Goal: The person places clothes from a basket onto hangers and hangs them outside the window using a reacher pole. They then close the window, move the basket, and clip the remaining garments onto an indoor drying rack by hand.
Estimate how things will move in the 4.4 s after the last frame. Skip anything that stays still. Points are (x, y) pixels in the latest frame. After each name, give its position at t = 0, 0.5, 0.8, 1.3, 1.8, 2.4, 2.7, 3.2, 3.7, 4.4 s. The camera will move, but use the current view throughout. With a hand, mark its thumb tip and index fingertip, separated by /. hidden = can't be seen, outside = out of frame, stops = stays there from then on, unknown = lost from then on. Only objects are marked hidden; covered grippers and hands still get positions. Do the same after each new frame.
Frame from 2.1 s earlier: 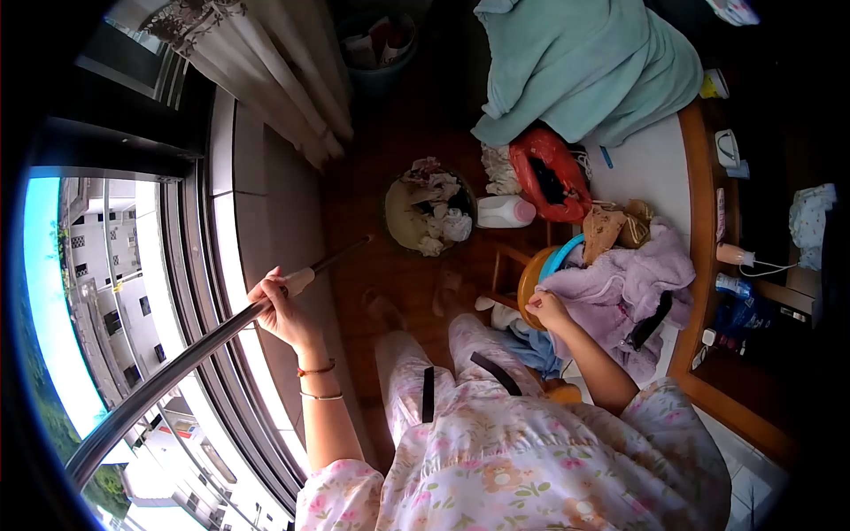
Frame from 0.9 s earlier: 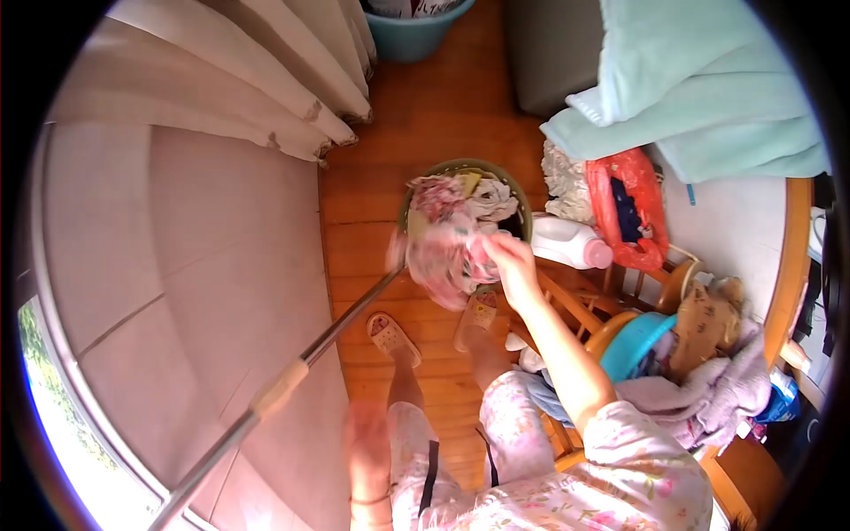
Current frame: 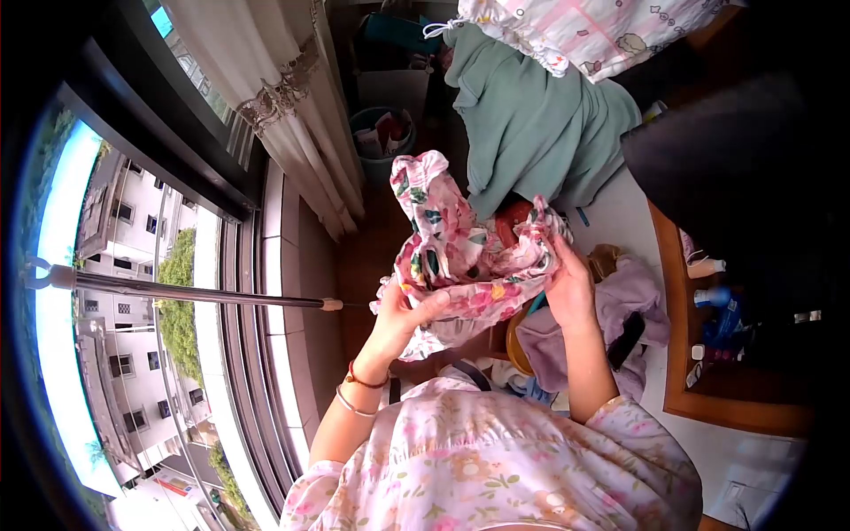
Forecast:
pink floral garment: (465, 265) (542, 285) (552, 278) (492, 273) (485, 259) (485, 240) (514, 260) (494, 282) (500, 285) (543, 378)
left hand: (448, 295)/(440, 259) (454, 280)/(450, 238) (457, 277)/(450, 259) (381, 243)/(371, 226) (331, 188)/(357, 165) (335, 110)/(372, 73) (362, 94)/(402, 36) (314, 144)/(354, 62) (316, 188)/(339, 136) (374, 277)/(379, 249)
right hand: (563, 238)/(545, 222) (612, 191)/(609, 163) (657, 173)/(658, 150) (649, 168)/(654, 152) (649, 162)/(651, 149) (610, 208)/(630, 170) (566, 269)/(543, 240) (592, 252)/(588, 224) (601, 247)/(590, 190) (585, 273)/(566, 253)

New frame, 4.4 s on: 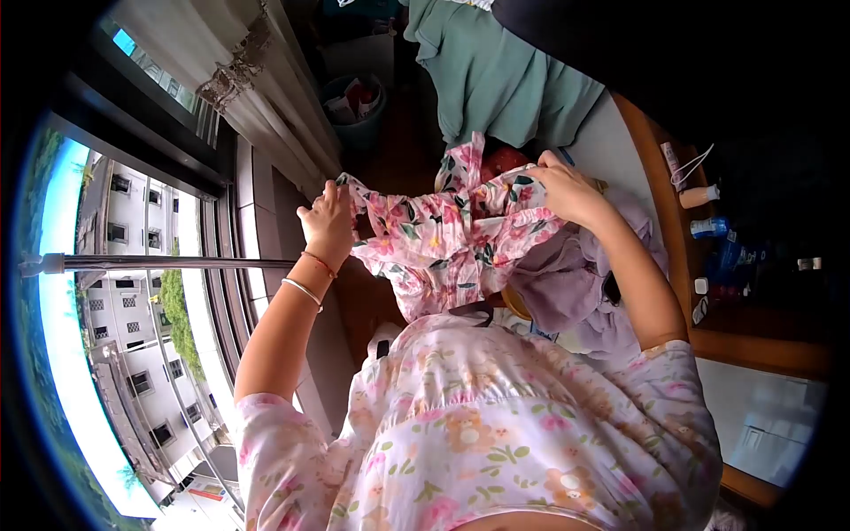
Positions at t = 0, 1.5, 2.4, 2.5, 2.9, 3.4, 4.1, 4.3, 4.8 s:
pink floral garment: (449, 239) (475, 200) (485, 212) (488, 214) (467, 206) (451, 207) (496, 218) (551, 240) (462, 192)
blue clothes hanger: hidden hidden hidden hidden hidden (552, 303) (538, 182) (603, 159) (579, 2)
left hand: (340, 222)/(341, 194) (387, 105)/(429, 91) (396, 122)/(448, 107) (403, 120)/(451, 109) (376, 134)/(430, 118) (378, 120)/(425, 106) (436, 124)/(468, 103) (538, 85)/(555, 66) outside
right hand: (554, 189)/(531, 172) (551, 259)/(545, 248) (526, 339)/(526, 341) (530, 334)/(530, 337) (550, 328)/(549, 333) (609, 386)/(611, 389) (598, 302)/(593, 304) (637, 271)/(627, 273) (484, 185)/(464, 187)

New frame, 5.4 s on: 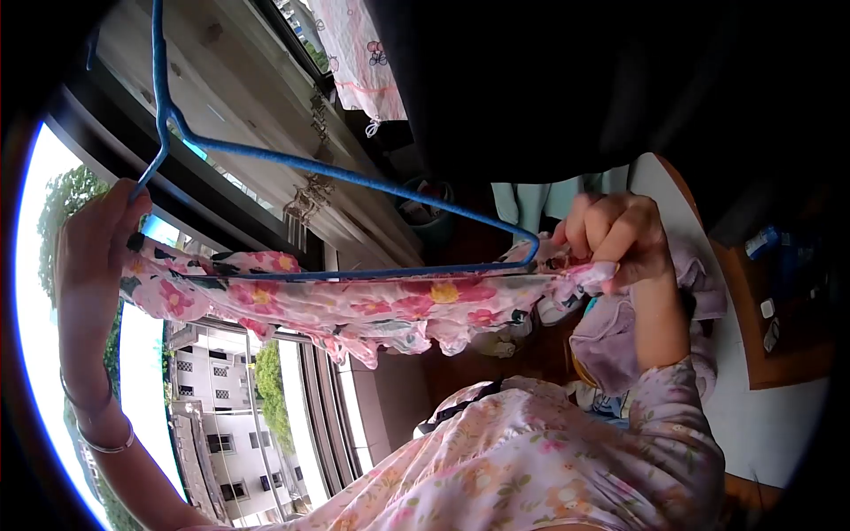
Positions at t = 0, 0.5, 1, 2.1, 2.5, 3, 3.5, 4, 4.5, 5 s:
pink floral garment: (365, 303) (347, 344) (279, 310) (158, 376) (159, 370) (158, 382) (156, 396) (126, 402) (138, 399) (104, 416)
blue clothes hanger: (219, 173) (199, 219) (171, 228) (109, 226) (99, 242) (105, 246) (80, 307) hidden (69, 354) (50, 355)
left hand: (126, 204)/(133, 193) (144, 260)/(134, 276) (138, 268)/(134, 288) (83, 354)/(90, 340) (85, 348)/(95, 341) (80, 330)/(83, 307) (83, 369)/(87, 370) (68, 421)/(71, 415) (73, 417)/(81, 421) (68, 411)/(61, 393)
right hand: (606, 298)/(605, 276) (281, 286)/(289, 254) (290, 153)/(362, 95) (115, 147)/(153, 166) (107, 164)/(149, 173) (77, 194)/(114, 205) (138, 222)/(163, 194) unknown

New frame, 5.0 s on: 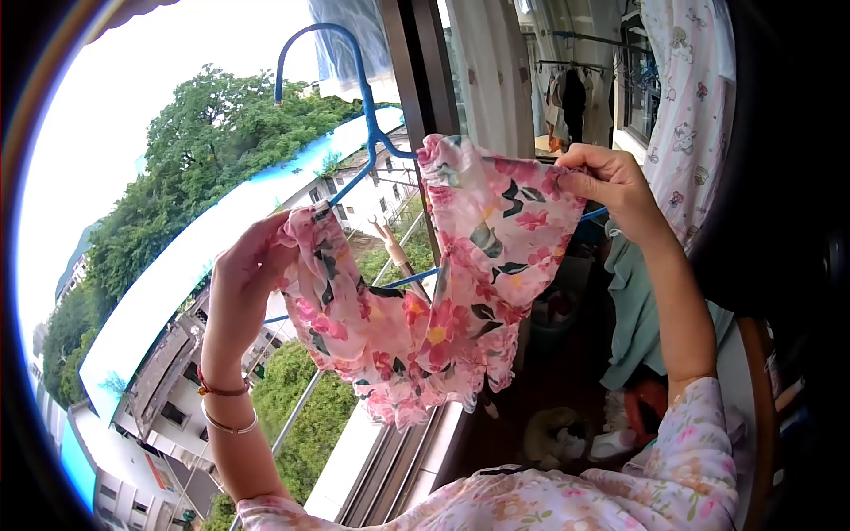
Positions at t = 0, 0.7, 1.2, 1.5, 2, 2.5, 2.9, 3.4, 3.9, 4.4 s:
pink floral garment: (425, 305) (537, 319) (544, 310) (544, 311) (564, 335) (594, 332) (585, 332) (559, 323) (605, 320) (551, 343)
blue clothes hanger: (385, 179) (551, 172) (539, 170) (538, 177) (529, 168) (554, 161) (544, 164) (540, 180) (447, 152) (427, 176)
left hand: (285, 243)/(291, 219) (387, 229)/(398, 203) (390, 220)/(385, 218) (401, 216)/(393, 214) (399, 214)/(396, 217) (398, 209)/(394, 220) (395, 214)/(392, 220) (391, 224)/(385, 224) (357, 221)/(357, 215) unknown
right hand: (563, 179)/(553, 176) (689, 219)/(681, 207) (684, 232)/(678, 209) (685, 205)/(678, 164) (687, 193)/(672, 167) (738, 253)/(730, 255) (731, 243)/(721, 241) (696, 221)/(689, 206) (727, 240)/(729, 220) unknown

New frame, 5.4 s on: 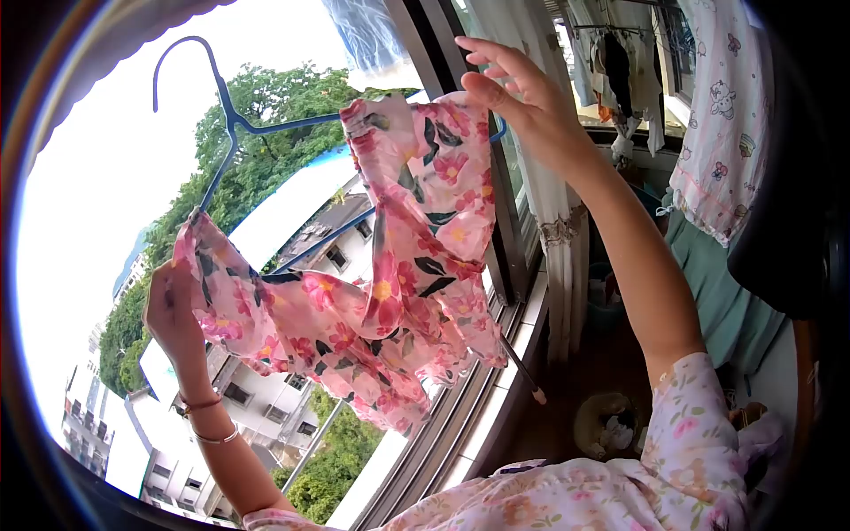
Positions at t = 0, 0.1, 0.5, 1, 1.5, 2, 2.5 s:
metal reacher pole with beige fork: (537, 394) (537, 394) (537, 394) (537, 394) (537, 394) (509, 380) (421, 347)
pink floral garment: (372, 299) (378, 291) (409, 297) (395, 289) (395, 292) (320, 251) (299, 234)
blue clothes hanger: (255, 159) (261, 150) (315, 132) (308, 136) (285, 122) (237, 161) (213, 92)
left hand: (176, 267)/(182, 266) (181, 259)/(186, 256) (214, 227)/(215, 227) (185, 264)/(194, 260) (212, 161)/(224, 164) (154, 149)/(159, 142) (165, 124)/(167, 131)
right hand: (482, 86)/(478, 58) (460, 95)/(455, 81) (369, 79)/(383, 59) (290, 122)/(328, 122) (275, 93)/(312, 92) (454, 303)/(478, 275) (389, 240)/(398, 264)

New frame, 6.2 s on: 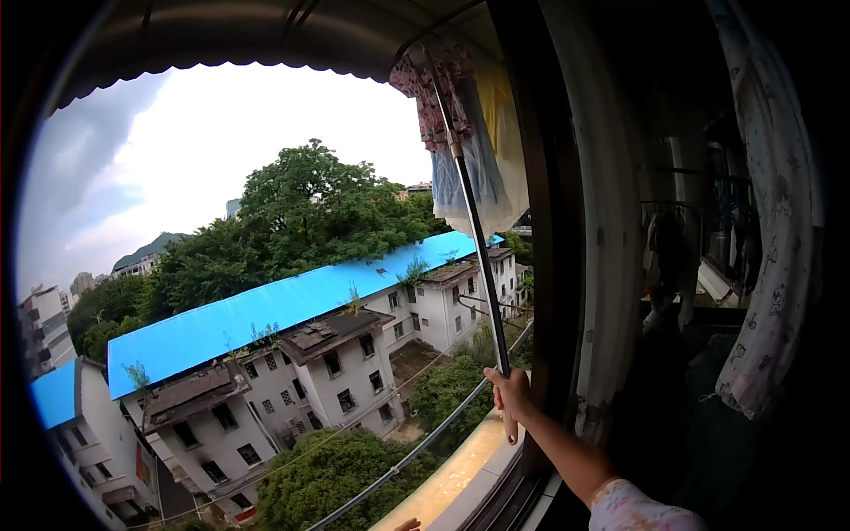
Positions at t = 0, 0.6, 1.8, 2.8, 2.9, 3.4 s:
metal reacher pole with beige fork: (456, 149) (365, 355) (548, 527) outside stops
left hand: (423, 529)/(413, 513) (417, 319)/(427, 284) (552, 483)/(542, 479) (527, 505)/(526, 501) (526, 500)/(527, 499) (549, 506)/(538, 497)
right hand: (490, 394)/(502, 409) outside outside outside outside outside

